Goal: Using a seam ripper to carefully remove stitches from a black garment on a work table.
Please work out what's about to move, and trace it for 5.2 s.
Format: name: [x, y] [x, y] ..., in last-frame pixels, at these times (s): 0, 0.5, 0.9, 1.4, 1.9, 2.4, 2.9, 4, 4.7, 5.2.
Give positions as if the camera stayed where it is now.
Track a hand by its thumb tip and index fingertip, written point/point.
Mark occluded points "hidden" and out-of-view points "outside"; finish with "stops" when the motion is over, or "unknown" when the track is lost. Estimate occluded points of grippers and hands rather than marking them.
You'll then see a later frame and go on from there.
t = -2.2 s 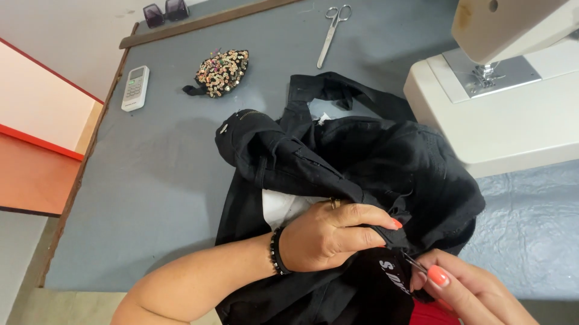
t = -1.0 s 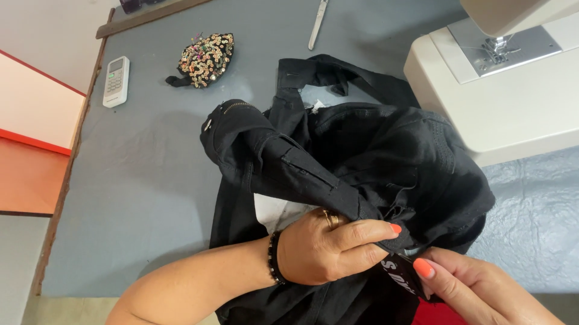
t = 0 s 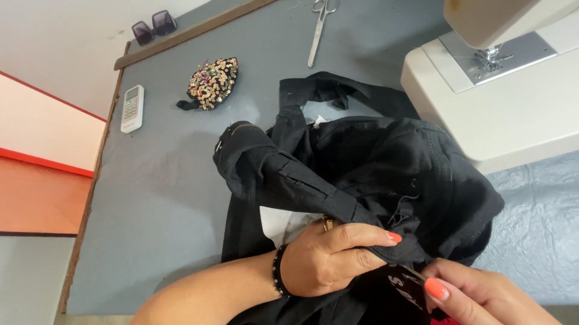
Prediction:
black garment: [357, 194] [355, 196] [354, 196] [353, 196] [353, 196] [350, 196] [350, 193] [346, 196] stops
blue-handled thread snips: [422, 278] [421, 279] [417, 278] [411, 271] [420, 282] [435, 295] [436, 303] [418, 272] [420, 269] [411, 260]
left hand: [374, 254]/[392, 257] [371, 254]/[390, 258] [374, 255]/[392, 258] [372, 251]/[396, 255] [370, 257]/[387, 261] [372, 263]/[382, 261] [377, 261]/[378, 259] [368, 256]/[380, 256] stops
right hand: [428, 281]/[441, 314] [429, 279]/[445, 315] [424, 277]/[441, 314] [417, 272]/[437, 312] [421, 288]/[427, 312] [411, 301]/[405, 279] [420, 308]/[423, 288] [424, 279]/[416, 262] [424, 269]/[403, 276] [415, 257]/[422, 288]

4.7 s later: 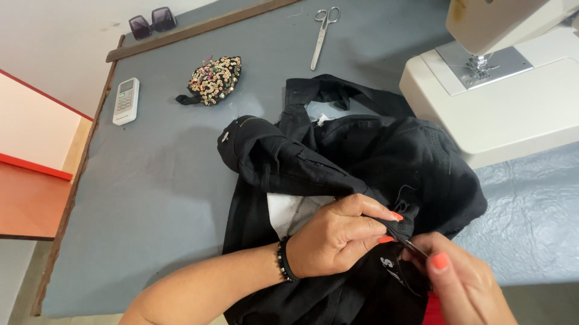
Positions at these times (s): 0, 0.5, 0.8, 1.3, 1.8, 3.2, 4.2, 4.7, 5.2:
blue-handled thread snips: [422, 255] [412, 248] [412, 248] [411, 253] [409, 256] [424, 262] [440, 240] [454, 224] [441, 275]
left hand: [384, 236]/[392, 235] [381, 235]/[389, 236] [382, 236]/[392, 237] [382, 237]/[389, 236] [379, 238]/[385, 244] [375, 247]/[374, 248] [398, 248]/[377, 258] [397, 239]/[394, 247] [394, 242]/[387, 250]
right hand: [428, 254]/[404, 264] [416, 245]/[422, 274] [419, 246]/[425, 277] [418, 256]/[416, 273] [414, 263]/[413, 263] [400, 243]/[403, 234] [418, 230]/[408, 227] [422, 228]/[424, 223] [444, 280]/[431, 279]

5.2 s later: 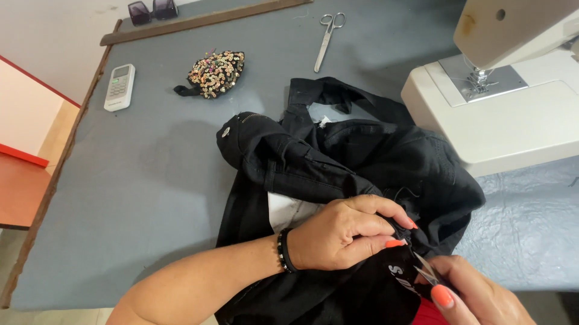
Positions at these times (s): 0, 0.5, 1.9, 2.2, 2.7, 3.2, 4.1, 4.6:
black garment: [351, 184] [347, 183] [346, 186] [348, 186] [347, 187] [350, 190] [361, 196] [357, 189]
blue-handled thread snips: [434, 278] [423, 263] [417, 272] [420, 264] [437, 252] [423, 239] [431, 227] [434, 223]
left hand: [396, 243]/[387, 251] [391, 245]/[390, 251] [380, 246]/[389, 256] [388, 246]/[394, 254] [380, 245]/[373, 248] [376, 249]/[374, 247] [394, 240]/[394, 250] [398, 233]/[404, 243]
right hand: [437, 283]/[423, 282] [430, 264]/[412, 282] [423, 274]/[420, 295] [399, 270]/[384, 262] [404, 251]/[405, 237] [400, 238]/[393, 234] [406, 226]/[398, 216] [412, 221]/[402, 213]

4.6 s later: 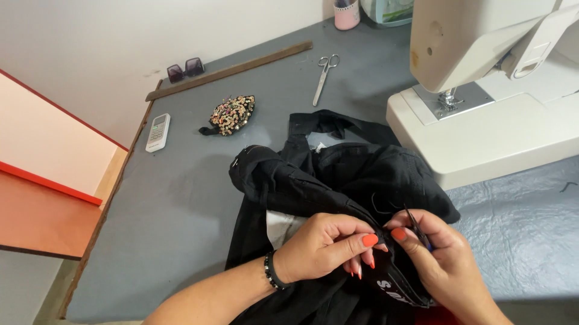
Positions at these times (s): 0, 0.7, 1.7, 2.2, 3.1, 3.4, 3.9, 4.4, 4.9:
black garment: [344, 204] [336, 210] [327, 206] [323, 209] [320, 208] [319, 207] [321, 208] [318, 210] [316, 212]
blue-handled thread snips: [421, 234] [391, 235] [444, 238] [413, 280] [421, 271] [416, 270] [408, 272] [407, 267] [392, 264]
left hand: [374, 239]/[384, 250] [364, 252]/[341, 266] [346, 245]/[360, 245] [339, 251]/[357, 253] [343, 249]/[352, 253] [342, 251]/[347, 261] [342, 255]/[354, 258] [338, 252]/[351, 259] [335, 253]/[349, 259]
right hand: [399, 233]/[392, 226] [366, 243]/[371, 231] [436, 253]/[427, 243] [418, 281]/[413, 306] [430, 294]/[425, 273] [424, 292]/[422, 268] [410, 277]/[406, 282] [411, 269]/[401, 272] [393, 272]/[391, 255]

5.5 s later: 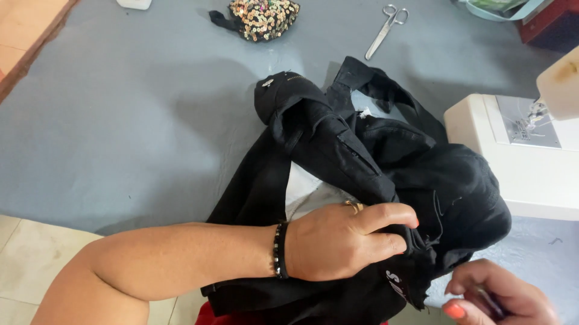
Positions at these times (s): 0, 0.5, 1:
black garment: [371, 188] [382, 182] [409, 204]
blue-handled thread snips: [487, 302] [442, 236] [453, 243]
left hand: [390, 246]/[393, 249] [399, 243]/[407, 240] [442, 257]/[415, 254]
right hand: [450, 294]/[446, 288] [417, 233]/[413, 231] [430, 238]/[418, 227]

